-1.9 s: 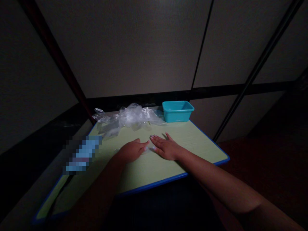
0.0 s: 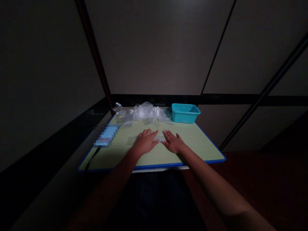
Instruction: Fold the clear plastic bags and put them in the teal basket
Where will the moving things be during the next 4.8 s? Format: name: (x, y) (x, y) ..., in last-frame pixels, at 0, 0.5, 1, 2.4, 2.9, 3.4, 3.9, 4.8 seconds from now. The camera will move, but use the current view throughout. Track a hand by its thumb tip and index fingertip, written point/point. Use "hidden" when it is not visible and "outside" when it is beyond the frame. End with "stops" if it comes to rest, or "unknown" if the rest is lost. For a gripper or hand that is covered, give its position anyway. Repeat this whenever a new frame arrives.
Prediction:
folded clear plastic bag: (156, 139) (147, 138) (154, 138) (153, 138) (150, 139) (149, 139) (155, 138) (149, 138)
left hand: (159, 140)/(158, 130) (170, 137)/(163, 131) (150, 137)/(144, 130) (150, 136)/(143, 128) (142, 136)/(136, 128) (173, 134)/(167, 130) (155, 136)/(149, 130) (172, 134)/(166, 129)

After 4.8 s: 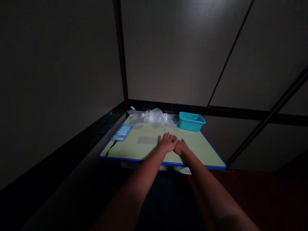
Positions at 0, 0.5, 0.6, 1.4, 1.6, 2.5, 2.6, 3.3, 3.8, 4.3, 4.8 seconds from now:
left hand: (178, 138)/(173, 134) (166, 138)/(161, 133) (162, 138)/(156, 132) unknown
right hand: (170, 145)/(169, 136) (171, 142)/(170, 135) (171, 142)/(170, 135) (170, 142)/(170, 136) (171, 142)/(170, 136) (167, 137)/(167, 131) (161, 136)/(161, 131) (168, 140)/(170, 134) (169, 140)/(170, 134) (168, 141)/(168, 134) unknown

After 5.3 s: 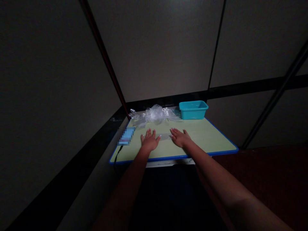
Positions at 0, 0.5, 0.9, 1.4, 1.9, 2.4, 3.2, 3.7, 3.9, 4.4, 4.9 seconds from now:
left hand: (160, 136)/(154, 130) (170, 134)/(166, 129) (152, 137)/(149, 132) (166, 134)/(162, 128) (169, 134)/(165, 129) unknown

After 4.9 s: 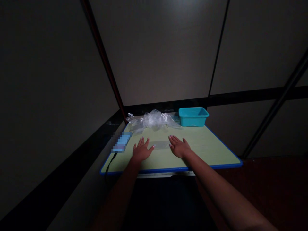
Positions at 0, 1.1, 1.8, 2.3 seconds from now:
left hand: (154, 146)/(148, 139) (152, 144)/(151, 140) (174, 142)/(169, 134) (158, 145)/(154, 138)

